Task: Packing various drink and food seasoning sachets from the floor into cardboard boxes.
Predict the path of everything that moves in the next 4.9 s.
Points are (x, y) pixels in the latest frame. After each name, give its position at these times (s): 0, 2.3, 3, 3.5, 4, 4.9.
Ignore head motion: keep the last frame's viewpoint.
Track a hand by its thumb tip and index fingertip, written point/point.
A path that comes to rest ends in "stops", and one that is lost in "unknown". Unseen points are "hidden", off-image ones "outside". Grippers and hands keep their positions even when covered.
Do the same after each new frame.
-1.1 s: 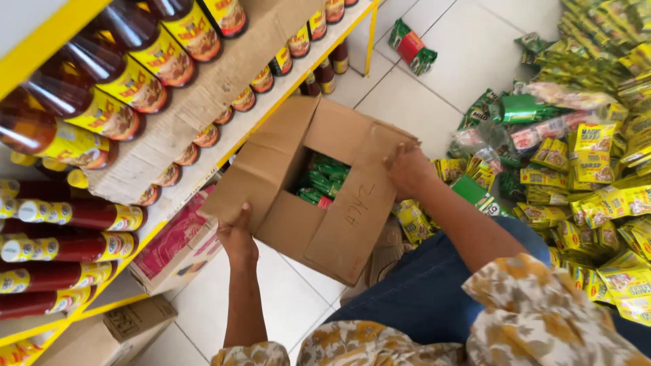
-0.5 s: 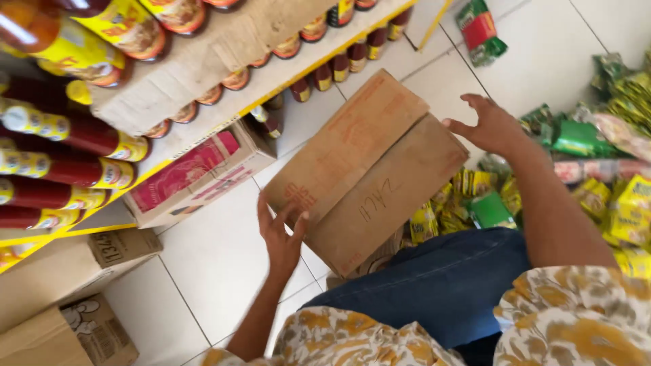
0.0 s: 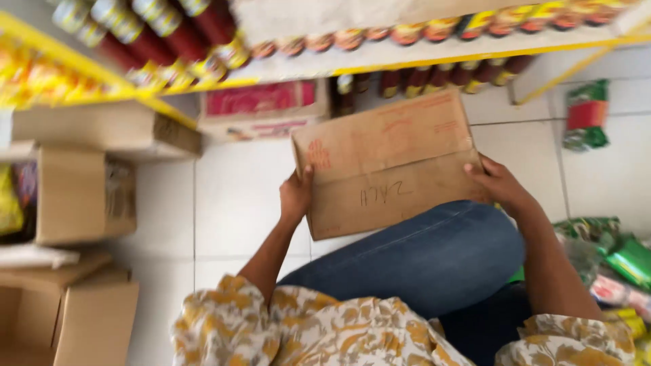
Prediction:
cardboard box marked ZACH: (387, 163) (126, 270) (126, 270) (126, 270) hidden hidden
large open cardboard box: (56, 320) outside outside hidden outside (627, 88)
left hand: (310, 167)/(305, 178) outside (69, 284)/(12, 276) (115, 131)/outside outside (459, 42)/(457, 28)
right hand: (467, 169)/(465, 156) (483, 145)/(485, 142) (250, 204)/(308, 90) outside outside (507, 210)/(517, 207)

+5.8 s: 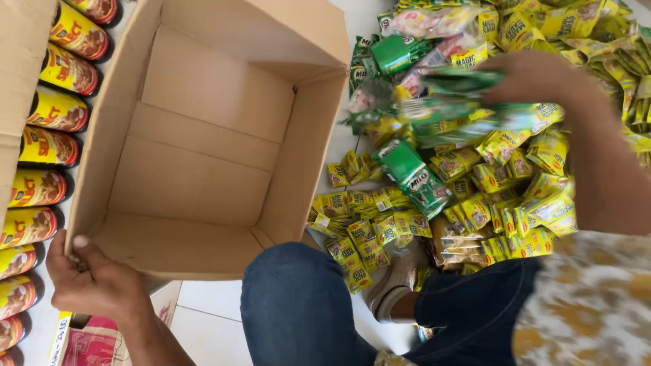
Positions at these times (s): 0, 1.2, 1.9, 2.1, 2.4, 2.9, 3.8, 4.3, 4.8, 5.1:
large open cardboard box: (209, 142) (205, 166) (225, 212) (231, 195) stops
wide green Milo sachet bundle: (448, 97) (521, 139) stops
yellow Magic Sarap sachet bundle: hidden (380, 224) (428, 202) (413, 199) (392, 185) (466, 188) (440, 192) (355, 120) (267, 114) (231, 133)
yellow Magic Sarap sachet bundle: hidden hidden (369, 210) (369, 210) (369, 210) (369, 210) (380, 214) (273, 141) (219, 153) (249, 184)
left hand: (84, 251)/(69, 237) (74, 267)/(63, 256) (141, 296)/(138, 299) (143, 273)/(136, 274) (174, 224)/(149, 214) (364, 195)/(357, 191) (397, 199)/(389, 183) (259, 145)/(268, 122) (217, 162)/(211, 156) (239, 189)/(236, 175)
right hand: (483, 106)/(475, 73) (363, 226)/(372, 211) (424, 214)/(439, 200) (414, 213)/(416, 188) (390, 189)/(391, 176) (456, 191)/(459, 177) (439, 192)/(419, 177) (364, 115)/(348, 94) (268, 110)/(268, 101) (236, 134)/(235, 119)

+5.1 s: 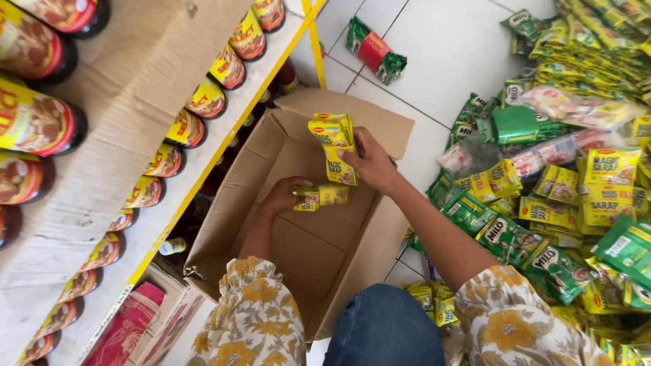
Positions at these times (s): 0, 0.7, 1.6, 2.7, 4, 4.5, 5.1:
yellow Magic Sarap sachet bundle: (336, 148) (342, 175) (346, 168) hidden (356, 178) stops
yellow Magic Sarap sachet bundle: (320, 196) (338, 191) (337, 183) hidden (346, 198) stops
yellow Magic Sarap sachet bundle: hidden hidden hidden (514, 313) (619, 298) (546, 275) (561, 248)
yellow Magic Sarap sachet bundle: (459, 299) (459, 299) (459, 299) (459, 299) (452, 314) (464, 284) (483, 272)
left hand: (310, 198)/(311, 184) (336, 198)/(316, 179) (353, 186)/(317, 180) (461, 262)/(440, 249) (449, 321)/(440, 302) (496, 262)/(492, 236) (493, 313)/(486, 222)
right hand: (341, 151)/(343, 137) (356, 182)/(352, 167) (359, 180)/(357, 174) (505, 302)/(527, 296) outside/(606, 260) (566, 273)/(531, 258) (566, 250)/(537, 226)

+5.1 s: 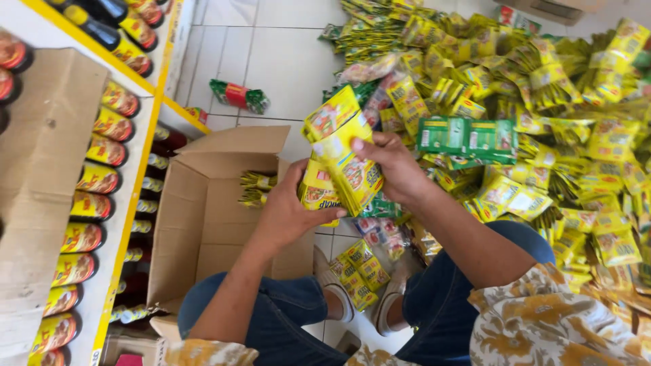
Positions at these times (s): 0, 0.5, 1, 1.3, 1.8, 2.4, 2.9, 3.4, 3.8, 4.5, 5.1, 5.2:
yellow Magic Sarap sachet bundle: (344, 149) (279, 163) (307, 182) (243, 212) (277, 228) stops
yellow Magic Sarap sachet bundle: (319, 190) (226, 219) (284, 228) (266, 235) (278, 246) (279, 248) (269, 238) stops
yellow Magic Sarap sachet bundle: (367, 264) (367, 264) (367, 264) (367, 264) (367, 264) (367, 264) (378, 276) (395, 248) (432, 220) (411, 224) (279, 240) (275, 252)
yellow Magic Sarap sachet bundle: (353, 283) (353, 283) (353, 283) (353, 283) (353, 283) (353, 283) (353, 283) (353, 283) (369, 291) (280, 229) (225, 287) (232, 287)
left hand: (339, 212)/(309, 160) (222, 220)/(214, 218) (278, 236)/(281, 221) (278, 242)/(246, 235) (254, 252)/(257, 253) (263, 237)/(256, 248) (237, 227)/(232, 228) (320, 221)/(306, 220) (382, 288)/(382, 286) (290, 254)/(283, 225) (222, 277)/(241, 280) (228, 278)/(243, 278)
right hand: (348, 149)/(337, 146) (282, 147)/(274, 153) (307, 169)/(304, 174) (246, 211)/(247, 209) (284, 240)/(284, 237) (306, 216)/(307, 213) (378, 275)/(387, 271) (392, 251)/(391, 248) (432, 224)/(418, 217) (414, 222)/(405, 222) (270, 223)/(271, 232) (265, 234)/(266, 242)

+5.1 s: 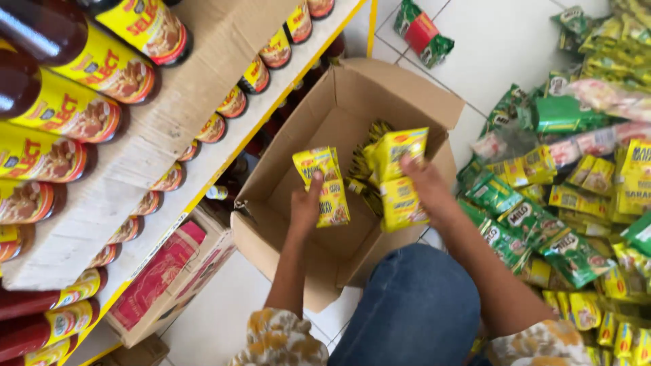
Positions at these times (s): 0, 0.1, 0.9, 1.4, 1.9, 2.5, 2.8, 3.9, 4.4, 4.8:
yellow Magic Sarap sachet bundle: (400, 178) (385, 186) (420, 179) (395, 187) (374, 199) (347, 182) stops
yellow Magic Sarap sachet bundle: (321, 186) (325, 190) (370, 208) (379, 216) (362, 230) (341, 199) stops
yellow Magic Sarap sachet bundle: (522, 169) (522, 169) (522, 169) (522, 169) (522, 169) (522, 169) (534, 150) outside outside (587, 187)
yellow Magic Sarap sachet bundle: (440, 185) (440, 185) (440, 185) (440, 185) (440, 185) (440, 185) (440, 185) (437, 195) (428, 218) (448, 194)
left hand: (319, 175)/(326, 188) (321, 180)/(327, 188) (378, 221)/(383, 217) (361, 184)/(360, 184) (362, 209)/(354, 209) (347, 184)/(344, 195) (345, 177)/(334, 188) (446, 202)/(439, 201) (451, 228)/(438, 209) (486, 197)/(465, 176)
right hand: (406, 156)/(392, 165) (390, 163)/(378, 171) (431, 160)/(403, 165) (397, 180)/(395, 171) (380, 195)/(372, 186) (441, 171)/(438, 172) (519, 155)/(537, 167) outside/(636, 173) (633, 178)/(603, 177) (564, 168)/(546, 170)

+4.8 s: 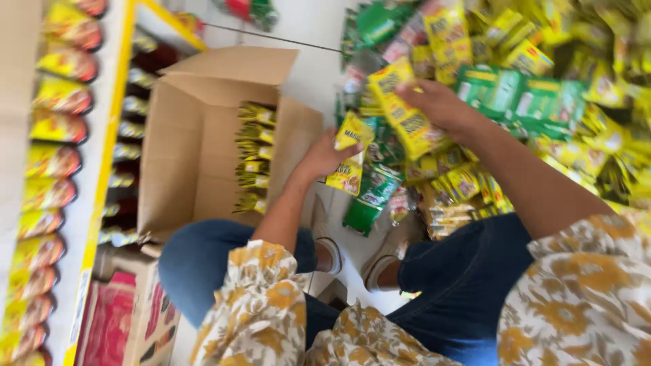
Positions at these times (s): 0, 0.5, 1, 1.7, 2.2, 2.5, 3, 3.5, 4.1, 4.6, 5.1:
yellow Magic Sarap sachet bundle: (407, 107) (214, 184) (244, 142) (281, 137) (257, 139) (231, 140) (200, 145) (220, 136) (236, 121) stops
yellow Magic Sarap sachet bundle: (349, 153) (206, 114) (220, 171) (200, 127) (213, 115) stops
yellow Magic Sarap sachet bundle: hidden hidden hidden hidden hidden hidden hidden hidden (494, 37) (488, 41) (480, 39)
left hand: (358, 148)/(341, 134) (181, 105)/(180, 87) (187, 159)/(208, 157) (223, 132)/(226, 119) (234, 137)/(229, 129) (253, 152)/(255, 143) (212, 144)/(213, 138) (224, 138)/(219, 126) (239, 123)/(238, 121) (314, 103)/(299, 102) (365, 122)/(347, 124)
right hand: (397, 93)/(394, 99) (255, 181)/(238, 150) (266, 117)/(266, 134) (305, 115)/(297, 134) (279, 117)/(275, 134) (254, 125)/(258, 132) (252, 156)/(254, 148) (255, 156)/(255, 147) (389, 122)/(407, 127) (433, 63)/(470, 52) (494, 13)/(482, 17)

